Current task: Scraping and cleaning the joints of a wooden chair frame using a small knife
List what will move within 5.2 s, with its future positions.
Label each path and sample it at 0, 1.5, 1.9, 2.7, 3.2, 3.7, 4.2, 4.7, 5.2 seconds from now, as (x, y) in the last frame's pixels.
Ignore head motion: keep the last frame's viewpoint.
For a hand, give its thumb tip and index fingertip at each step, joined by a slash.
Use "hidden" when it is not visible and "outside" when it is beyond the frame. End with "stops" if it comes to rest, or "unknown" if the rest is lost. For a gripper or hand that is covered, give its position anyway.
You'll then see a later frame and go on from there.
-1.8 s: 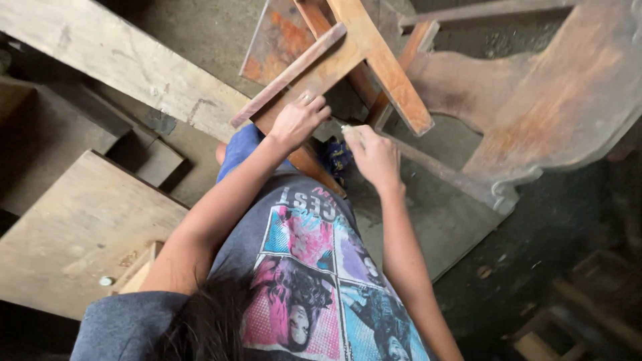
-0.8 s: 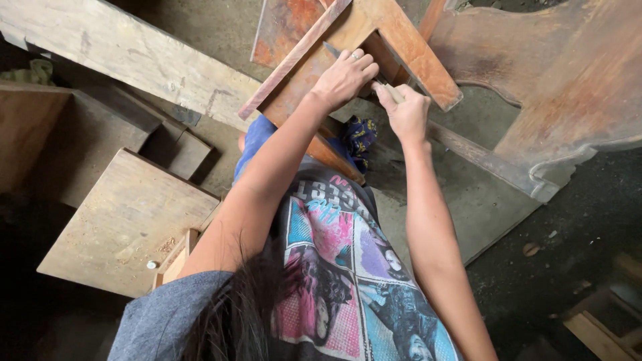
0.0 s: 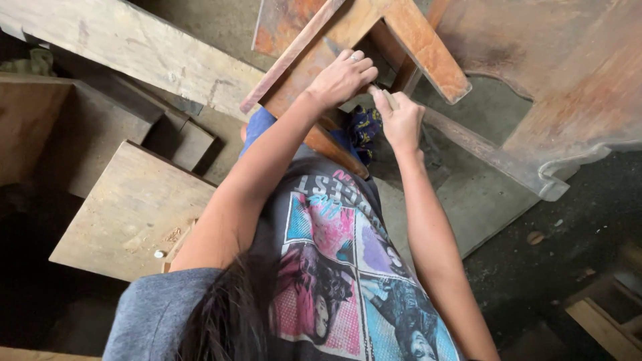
small knife with pale wooden handle: (365, 80) (334, 107) (342, 104) (338, 104) (343, 102) (345, 101) (335, 106) (338, 104) (361, 79)
left hand: (371, 84)/(365, 81) (345, 116)/(334, 101) (354, 104)/(344, 94) (345, 104)/(337, 101) (351, 100)/(343, 97) (356, 100)/(345, 95) (347, 108)/(336, 102) (346, 97)/(339, 96) (370, 84)/(360, 73)
right hand: (375, 92)/(388, 109) (342, 122)/(359, 130) (349, 115)/(364, 125) (348, 119)/(366, 127) (353, 117)/(367, 125) (355, 116)/(368, 124) (344, 123)/(360, 131) (345, 117)/(360, 125) (368, 95)/(376, 105)

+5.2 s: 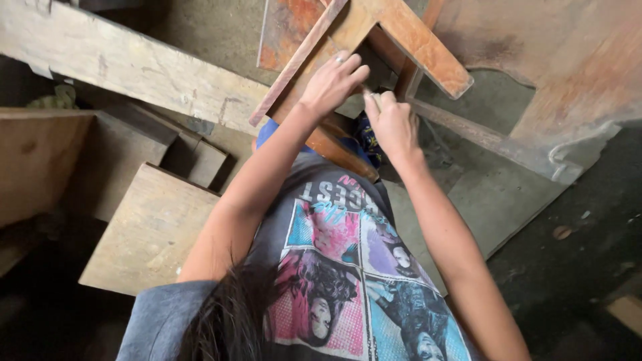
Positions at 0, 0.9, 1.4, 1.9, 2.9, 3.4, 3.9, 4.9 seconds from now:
small knife with pale wooden handle: (361, 82) (362, 107) (407, 150) (425, 167) (416, 160) (396, 241) (366, 249) (385, 221)
blue cloth with yellow pattern: (368, 138) (368, 138) (368, 138) (368, 138) (368, 138) (366, 107) (377, 124) (373, 41)
left hand: (370, 86)/(360, 76) (364, 108)/(357, 101) (337, 116)/(329, 78) outside/(402, 2) (338, 177)/(333, 174) (364, 96)/(363, 91) (393, 111)/(388, 107) outside
right hand: (369, 96)/(378, 105) (370, 120)/(378, 129) (408, 174)/(406, 190) (421, 190)/(415, 203) (401, 184)/(401, 194) (381, 247)/(373, 258) (351, 288)/(356, 273) (380, 235)/(378, 235)

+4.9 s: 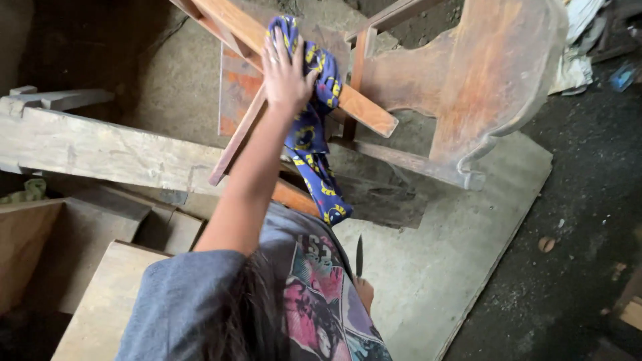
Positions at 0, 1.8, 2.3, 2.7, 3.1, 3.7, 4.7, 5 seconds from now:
small knife with pale wooden handle: (359, 263) (480, 216) (499, 225) (478, 229) (490, 240) (513, 210) (523, 180) (519, 179)
blue cloth with yellow pattern: (309, 105) hidden (79, 20) (270, 121) (293, 122) (267, 131) (291, 131) (329, 141)
left hand: (319, 70)/(300, 37) (347, 77)/(325, 67) (197, 112)/(153, 65) (249, 98)/(227, 90) (304, 108)/(296, 91) (290, 146)/(275, 135) (287, 126)/(283, 125) unknown
right hand: (357, 278)/(355, 278) (429, 226)/(433, 237) (450, 226)/(449, 234) (437, 234)/(435, 239) (445, 244)/(443, 254) (491, 211)/(492, 209) (506, 173)/(508, 186) (504, 165)/(507, 180)

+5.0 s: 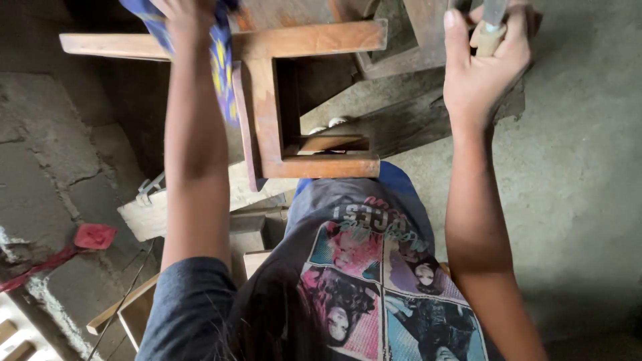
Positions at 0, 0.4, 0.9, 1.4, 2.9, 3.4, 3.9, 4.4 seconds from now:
small knife with pale wooden handle: (494, 14) (437, 27) (289, 128) (228, 170) (228, 140) (314, 109) (307, 111) (295, 94)
blue cloth with yellow pattern: (283, 105) (334, 79) (448, 20) (277, 194) (152, 256) (193, 217) (220, 192) (220, 192)
right hand: (458, 10)/(477, 28) (369, 41)/(379, 46) outside (258, 189)/(250, 174) (248, 170)/(260, 169) (322, 137)/(319, 139) (305, 117)/(309, 117) (286, 94)/(293, 94)

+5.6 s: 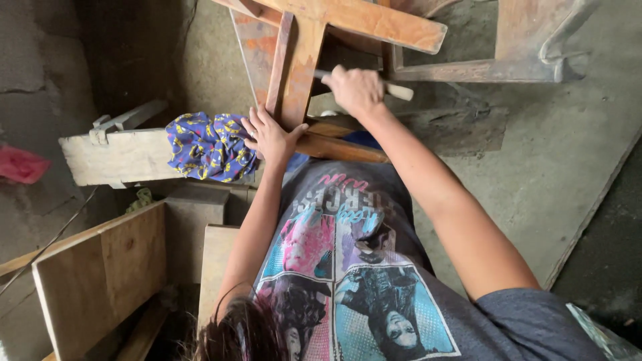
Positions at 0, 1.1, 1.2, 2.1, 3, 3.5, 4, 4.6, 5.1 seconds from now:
right hand: (325, 76)/(343, 81) (332, 77)/(350, 83) (332, 81)/(349, 86) (330, 83)/(347, 86) (330, 84)/(348, 88) (328, 92)/(346, 95) stops

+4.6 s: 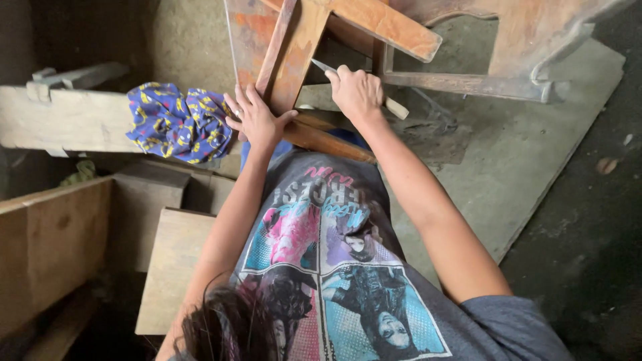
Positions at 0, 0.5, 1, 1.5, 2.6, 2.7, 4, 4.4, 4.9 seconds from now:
small knife with pale wooden handle: (359, 88) (355, 88) (355, 83) (354, 87) (357, 76) (351, 92) (358, 69) (357, 73) (357, 75)
right hand: (327, 75)/(343, 84) (322, 78)/(340, 84) (322, 74)/(341, 82) (322, 77)/(340, 83) (325, 65)/(343, 71) (319, 79)/(337, 83) (326, 60)/(345, 67) (324, 63)/(345, 69) (325, 67)/(344, 70)

